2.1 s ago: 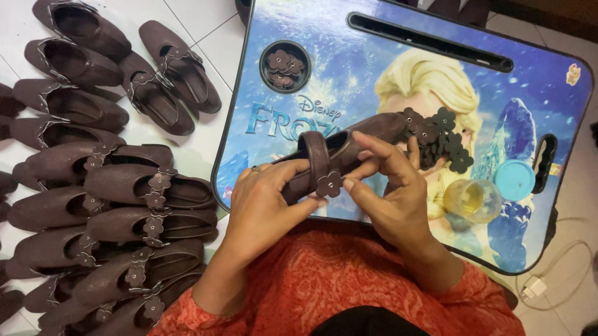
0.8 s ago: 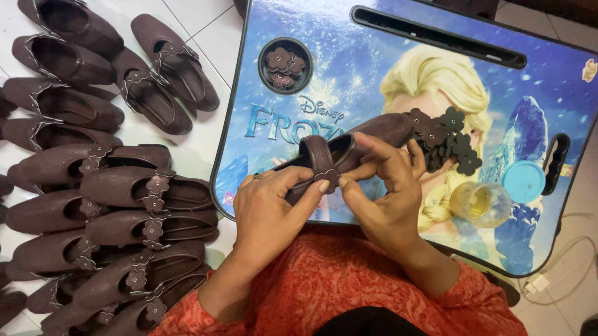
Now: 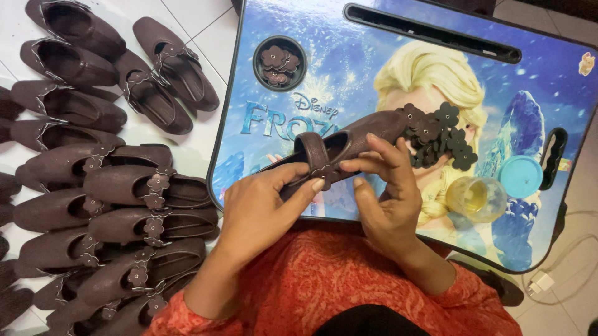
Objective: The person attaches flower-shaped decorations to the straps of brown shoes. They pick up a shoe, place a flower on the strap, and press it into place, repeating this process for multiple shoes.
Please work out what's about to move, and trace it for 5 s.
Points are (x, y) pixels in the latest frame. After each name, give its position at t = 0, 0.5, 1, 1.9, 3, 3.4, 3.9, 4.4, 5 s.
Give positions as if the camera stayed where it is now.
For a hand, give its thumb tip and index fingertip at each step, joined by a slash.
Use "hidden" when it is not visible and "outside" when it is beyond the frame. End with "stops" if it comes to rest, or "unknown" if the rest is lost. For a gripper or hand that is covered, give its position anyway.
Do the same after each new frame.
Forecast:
brown strap shoe: (335, 149) (339, 153) (339, 155) (309, 137) stops
brown flower decoration with stud: (325, 175) (327, 182) (331, 185) hidden (323, 110) stops
brown flower decoration with stud: hidden hidden hidden (407, 161) (419, 209) (407, 199) (415, 194) (417, 206) (409, 209)
left hand: (319, 185)/(307, 172) (335, 184)/(312, 190) (340, 193)/(309, 194) (344, 188)/(314, 132) (412, 208)/(415, 202) (404, 204)/(408, 178) (405, 200)/(410, 171) (406, 206)/(411, 169) (401, 207)/(403, 163)
right hand: (357, 180)/(370, 140) (364, 188)/(376, 151) (364, 190)/(377, 153) (390, 170)/(436, 137) (437, 213)/(471, 197) (447, 217)/(476, 203) (437, 243)/(460, 232) (428, 228)/(427, 208) (424, 225)/(422, 206)

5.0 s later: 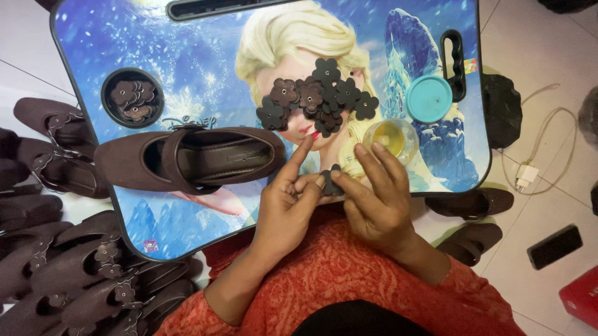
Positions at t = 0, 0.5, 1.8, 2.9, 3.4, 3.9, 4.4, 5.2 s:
brown strap shoe: (190, 160) (190, 160) (190, 160) (205, 174) (201, 177) (205, 176) (210, 182) (221, 187)
brown flower decoration with stud: (187, 128) (187, 128) (187, 128) hidden hidden (185, 146) (192, 154) (211, 158)
brown flower decoration with stud: (331, 181) (329, 178) (306, 232) (235, 189) (227, 193) (217, 194) (218, 211) (232, 219)
left hand: (320, 182)/(308, 137) (316, 180)/(302, 137) (303, 217)/(315, 178) (234, 201)/(211, 189) (247, 222)/(216, 191) (232, 201)/(214, 191) (237, 210)/(221, 209) (250, 215)/(233, 208)
right hand: (351, 190)/(337, 174) (352, 189)/(338, 171) (329, 216)/(341, 176) (262, 177)/(254, 112) (254, 184)/(249, 127) (251, 185)/(245, 129) (252, 207)/(244, 145) (261, 207)/(250, 157)

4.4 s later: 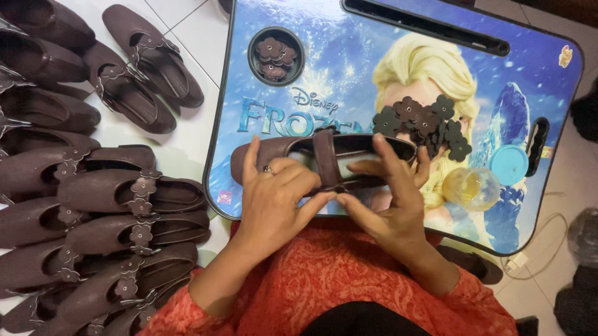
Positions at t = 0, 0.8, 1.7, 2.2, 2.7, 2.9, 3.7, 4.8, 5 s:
brown strap shoe: (323, 161) (323, 169) (295, 135) (311, 107) stops
brown flower decoration with stud: (331, 189) (327, 202) hidden hidden (329, 141) stops
brown flower decoration with stud: hidden hidden hidden (455, 129) (430, 164) (420, 180) (411, 175) (403, 186) (408, 192)
left hand: (330, 196)/(314, 189) (329, 205)/(317, 192) (305, 168)/(287, 175) (307, 151)/(269, 135) (444, 206)/(470, 195) (419, 184)/(435, 167) (407, 180)/(423, 166) (394, 187)/(400, 159) (398, 192)/(405, 164)
right hand: (342, 198)/(376, 141) (335, 201)/(369, 153) (472, 162)/(568, 113) (448, 142)/(491, 72) (472, 206)/(520, 140) (492, 203)/(533, 169) (431, 207)/(461, 183) (447, 240)/(449, 223) (430, 220)/(431, 203)

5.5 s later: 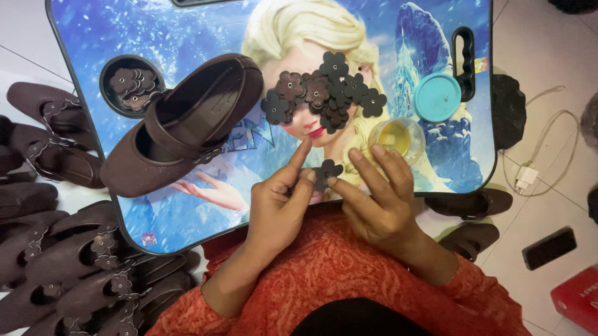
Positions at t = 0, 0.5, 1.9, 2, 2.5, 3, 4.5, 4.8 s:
brown flower decoration with stud: (210, 153) (210, 153) (210, 153) (211, 157) (202, 161) stops
brown flower decoration with stud: (326, 174) (319, 173) (236, 178) (224, 173) (175, 149) (175, 152) (170, 145) (171, 148)
left hand: (313, 175)/(308, 140) (305, 175)/(303, 143) (221, 171)/(184, 155) (222, 168)/(182, 147) (155, 146)/(190, 141) (178, 144)/(186, 129) (192, 146)/(196, 138) (194, 145)/(190, 138)
right hand: (347, 189)/(334, 179) (344, 193)/(330, 176) (272, 163)/(269, 97) (257, 156)/(249, 87) (210, 128)/(186, 51) (210, 128)/(182, 51) (200, 142)/(177, 59) (197, 142)/(174, 54)

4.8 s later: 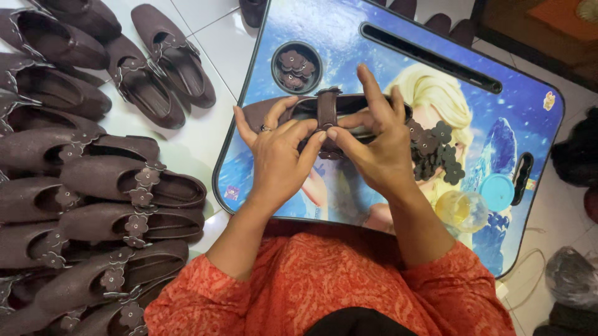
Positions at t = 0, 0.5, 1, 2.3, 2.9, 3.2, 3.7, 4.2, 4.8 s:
brown strap shoe: (323, 119) (325, 119) (326, 122) (316, 130) stops
brown flower decoration with stud: (327, 129) (329, 129) (332, 133) (326, 145) stops
brown flower decoration with stud: hidden hidden hidden hidden (416, 146) (411, 172) (429, 201) (419, 205) (407, 207)
left hand: (325, 135)/(319, 128) (332, 134)/(323, 131) (332, 138)/(324, 132) (380, 153)/(390, 133) (391, 160)/(395, 152) (392, 180)/(388, 151) (407, 200)/(411, 174) (397, 205)/(404, 169) (385, 202)/(390, 165)
right hand: (329, 134)/(368, 66) (327, 166)/(374, 91) (324, 157)/(359, 91) (437, 224)/(461, 204) (450, 230)/(463, 215) (448, 243)/(457, 232) (456, 254)/(449, 234) (417, 220)/(418, 203) (412, 223)/(412, 207)

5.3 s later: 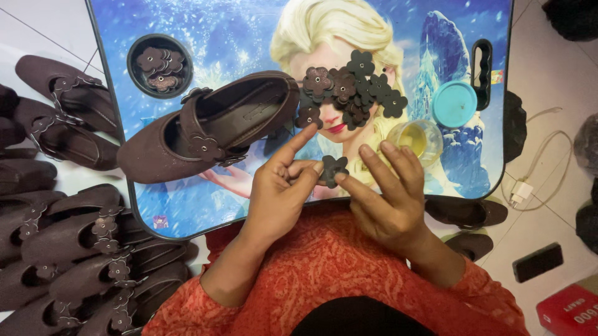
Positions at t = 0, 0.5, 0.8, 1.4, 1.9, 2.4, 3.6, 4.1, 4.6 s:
brown strap shoe: (208, 127) (208, 127) (208, 127) (210, 129) (231, 140) (225, 151) (233, 156) (233, 154) (228, 147)
brown flower decoration with stud: (196, 94) (196, 94) (196, 94) (196, 94) (240, 114) (244, 130) (250, 137) (251, 136) (245, 129)
brown flower decoration with stud: (233, 157) (233, 157) (233, 157) (220, 164) (242, 177) (240, 190) hidden hidden (246, 190)
brown flower decoration with stud: (204, 147) (204, 147) (204, 147) (196, 151) (232, 164) (232, 182) hidden hidden hidden
brown flower decoration with stud: (333, 170) (329, 174) (322, 186) (278, 143) (252, 140) (247, 165) (249, 169) (249, 167) (244, 158)
left hand: (317, 168)/(313, 127) (313, 171)/(307, 129) (306, 180)/(304, 135) (171, 135)/(145, 105) (200, 133)/(174, 92) (213, 155)/(179, 107) (252, 176)/(190, 121) (253, 176)/(194, 121) (246, 166)/(189, 111)
right hand: (356, 187)/(341, 175) (348, 201)/(328, 190) (346, 187)/(357, 160) (299, 139)/(308, 57) (269, 130)/(249, 37) (263, 154)/(236, 63) (268, 170)/(260, 85) (265, 164)/(261, 79) (256, 155)/(254, 73)

